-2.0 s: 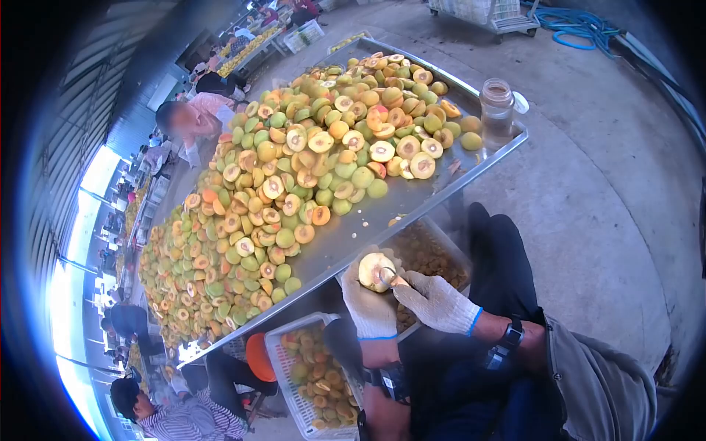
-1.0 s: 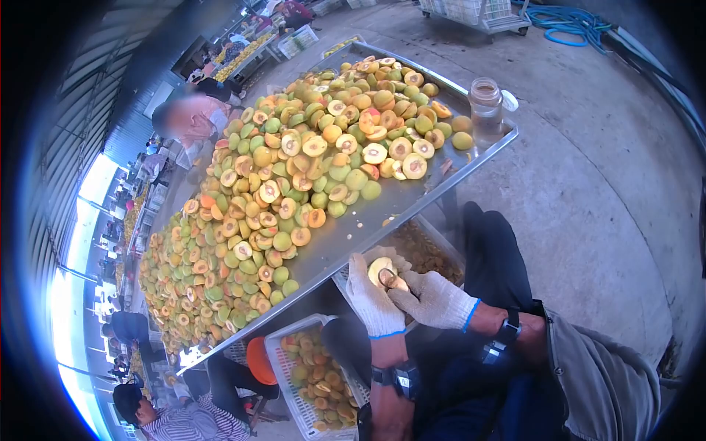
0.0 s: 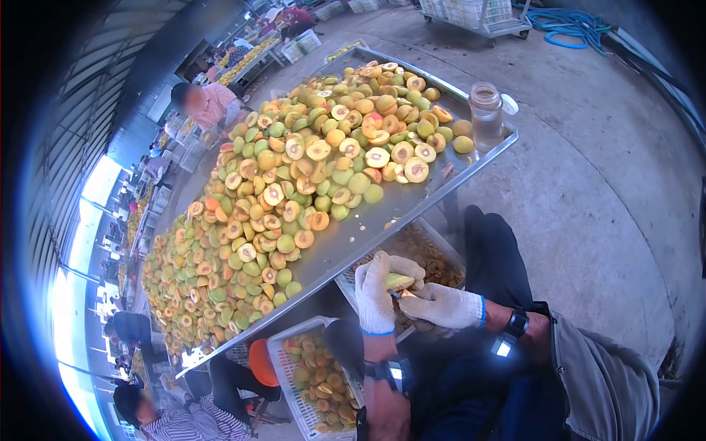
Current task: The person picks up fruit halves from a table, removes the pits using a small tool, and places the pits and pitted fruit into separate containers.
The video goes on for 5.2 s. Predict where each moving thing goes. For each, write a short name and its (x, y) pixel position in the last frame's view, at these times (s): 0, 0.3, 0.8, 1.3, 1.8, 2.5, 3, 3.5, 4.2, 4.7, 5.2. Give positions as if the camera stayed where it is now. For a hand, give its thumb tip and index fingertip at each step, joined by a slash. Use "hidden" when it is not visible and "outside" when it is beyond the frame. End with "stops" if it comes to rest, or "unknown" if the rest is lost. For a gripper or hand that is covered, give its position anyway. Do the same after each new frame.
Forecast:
small metal pitting tool: (404, 294) (406, 301) (406, 292) (410, 272) (404, 274) (404, 275) (390, 278) (396, 279) (397, 281) (396, 284) (399, 293)
pale yellow peach half: (398, 283) (403, 293) (399, 277) (360, 282) hidden hidden hidden hidden hidden hidden hidden
orange peach half: (319, 222) (319, 222) (319, 222) (319, 222) (319, 222) (326, 222) (356, 273) (382, 278) (384, 277) (383, 280) (385, 287)
left hand: (373, 254)/(410, 270) (392, 268)/(414, 289) (376, 253)/(402, 263) (347, 273)/(355, 262) (282, 299)/(286, 300) (324, 216)/(322, 220) (352, 268)/(358, 255) (360, 276)/(373, 256) (356, 268)/(379, 258) (357, 266)/(379, 263) (357, 267)/(389, 268)
right hand: (401, 300)/(411, 324) (407, 303)/(424, 325) (411, 295)/(430, 314) (412, 270)/(424, 300) (404, 275)/(417, 301) (405, 280)/(417, 297) (392, 290)/(399, 296) (398, 291)/(403, 284) (397, 288)/(400, 282) (395, 293)/(396, 294) (397, 297)/(398, 299)

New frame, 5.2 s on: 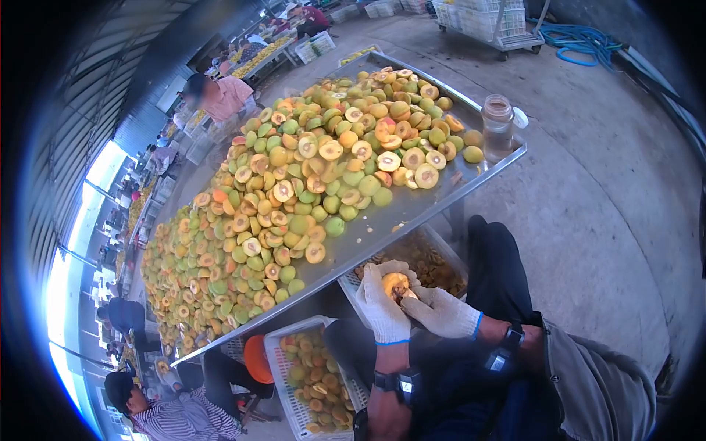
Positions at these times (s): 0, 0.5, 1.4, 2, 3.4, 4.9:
small metal pitting tool: (406, 293) (405, 299) (408, 310) (415, 285) (412, 255) (419, 294)
orange peach half: (395, 286) (396, 289) (404, 299) (370, 289) hidden hidden
yellow-green peach half: hidden hidden hidden hidden (362, 267) (388, 296)
left hand: (368, 266)/(399, 268) (366, 267)/(405, 276) (378, 270)/(411, 295) (334, 277)/(372, 272) (358, 262)/(359, 258) (362, 290)/(381, 278)
right hand: (405, 297)/(404, 300) (403, 303)/(416, 330) (411, 314)/(423, 331) (416, 282)/(424, 313) (402, 273)/(404, 266) (416, 305)/(430, 299)

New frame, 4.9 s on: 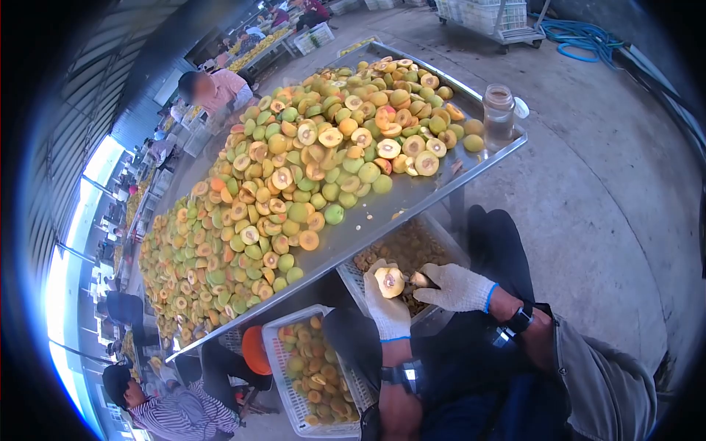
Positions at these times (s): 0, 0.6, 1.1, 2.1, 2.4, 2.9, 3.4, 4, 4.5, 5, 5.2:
small metal pitting tool: (420, 280) (401, 286) (400, 290) (413, 291) (416, 289) (410, 296) (412, 305) (414, 304) (405, 308) (410, 285) (417, 277)
yellow-green peach half: (388, 282) (392, 282) (392, 284) (406, 281) (407, 278) (399, 286) (411, 295) (410, 293) (398, 294) hidden hidden
left hand: (362, 276)/(382, 265) (366, 278)/(386, 267) (375, 274)/(388, 269) (390, 268)/(408, 268) (392, 266)/(409, 262) (365, 274)/(399, 271) (396, 279)/(418, 287) (390, 268)/(418, 283) (367, 274)/(399, 287) (280, 327)/(290, 322) (272, 353)/(271, 356)
right hand: (418, 292)/(431, 286) (402, 293)/(412, 295) (402, 303)/(410, 305) (406, 301)/(419, 314) (409, 299)/(420, 313) (406, 302)/(422, 321) (415, 309)/(415, 333) (411, 313)/(427, 326) (410, 311)/(426, 328) (412, 283)/(423, 309) (415, 272)/(419, 301)

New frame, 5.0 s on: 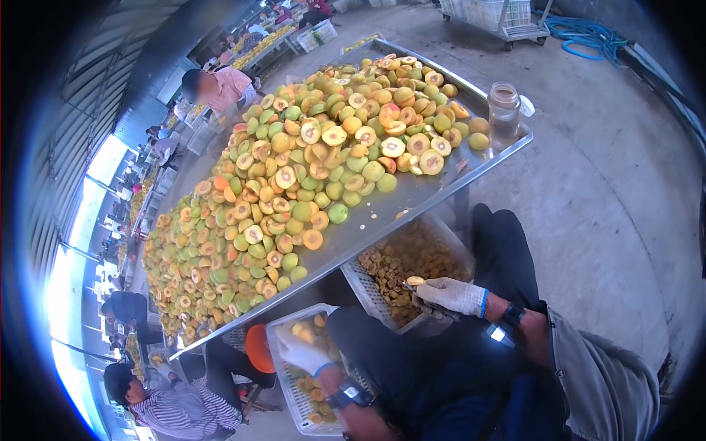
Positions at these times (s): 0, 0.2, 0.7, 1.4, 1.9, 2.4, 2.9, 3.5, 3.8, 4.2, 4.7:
small metal pitting tool: (414, 286) (421, 277) (421, 273) (412, 268) (407, 271) (410, 277) (414, 284) (411, 288) (411, 293) (414, 274) (424, 272)
yellow-orange peach half: (312, 239) (312, 239) (312, 239) (351, 254) (393, 271) (402, 270) (408, 273) (408, 283) (404, 285) hidden hidden
left hand: (283, 327)/(294, 322) (276, 352)/(275, 355) (304, 243)/(299, 246) (346, 245)/(348, 237) (369, 262)/(386, 250) (373, 256)/(397, 253) (385, 257)/(410, 261) (382, 261)/(410, 275) (379, 262)/(408, 273) (300, 321)/(299, 317) (327, 274)/(326, 271)
right hand: (416, 284)/(427, 310) (419, 272)/(423, 301) (422, 277)/(425, 298) (415, 278)/(416, 284) (408, 278)/(412, 274) (409, 283)/(417, 279) (412, 286)/(415, 298) (412, 290)/(429, 309) (414, 296)/(432, 314) (418, 273)/(433, 301) (418, 279)/(425, 289)

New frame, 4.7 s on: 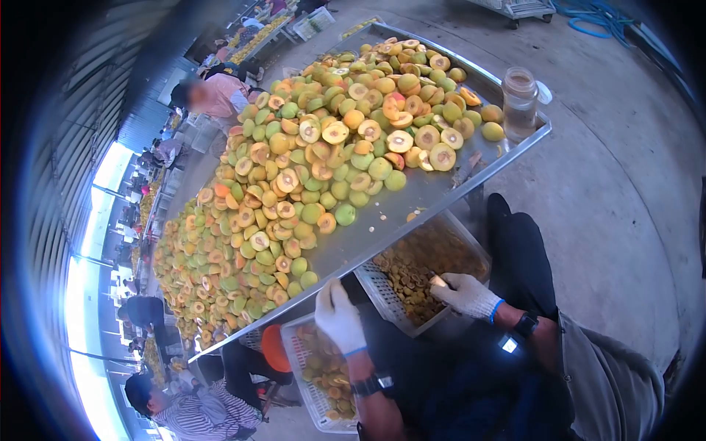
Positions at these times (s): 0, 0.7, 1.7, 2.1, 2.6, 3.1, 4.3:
small metal pitting tool: (437, 281) (433, 290) (413, 295) (415, 298) (420, 294) (425, 297) (431, 303)
green peach half: (345, 214) hidden (399, 298) (401, 298) (408, 292) (414, 296) (419, 303)
left hand: (335, 287)/(334, 282) (351, 214)/(336, 208) (370, 297)/(386, 274) (372, 289)/(393, 271) (385, 279)/(407, 269) (390, 286)/(411, 273) (389, 286)/(416, 278)
right hand: (430, 290)/(438, 297) (431, 296)/(443, 297) (418, 307)/(421, 305) (418, 306)/(420, 293) (421, 303)/(426, 288) (423, 310)/(430, 296) (429, 315)/(435, 311)

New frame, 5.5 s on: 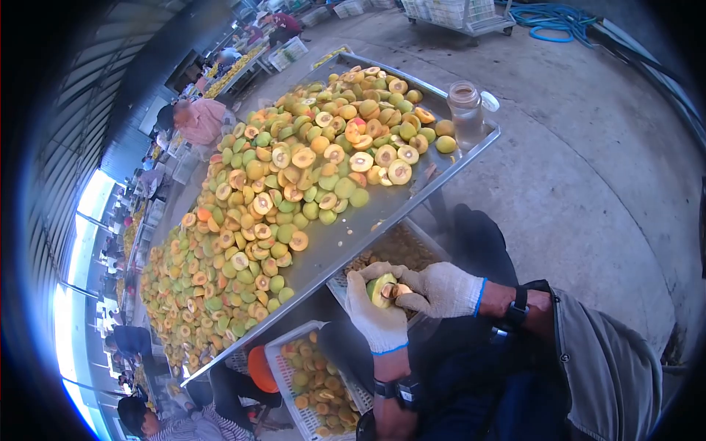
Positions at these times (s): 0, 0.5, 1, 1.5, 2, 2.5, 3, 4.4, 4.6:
green peach half: (383, 290) (387, 286) (391, 286) (392, 291) (397, 294) (400, 284) (393, 279) hidden hidden
left hand: (357, 275)/(380, 270) (348, 277)/(383, 269) (357, 269)/(398, 272) (367, 278)/(403, 277) (374, 276)/(411, 282) (377, 262)/(410, 273) (366, 268)/(394, 267) (332, 216)/(316, 211) (335, 216)/(319, 211)
right hand: (398, 295)/(404, 283) (399, 295)/(402, 307) (401, 295)/(419, 321) (402, 300)/(424, 328) (404, 304)/(422, 327) (405, 300)/(407, 304) (404, 291)/(412, 285) (398, 298)/(409, 308) (395, 299)/(405, 308)

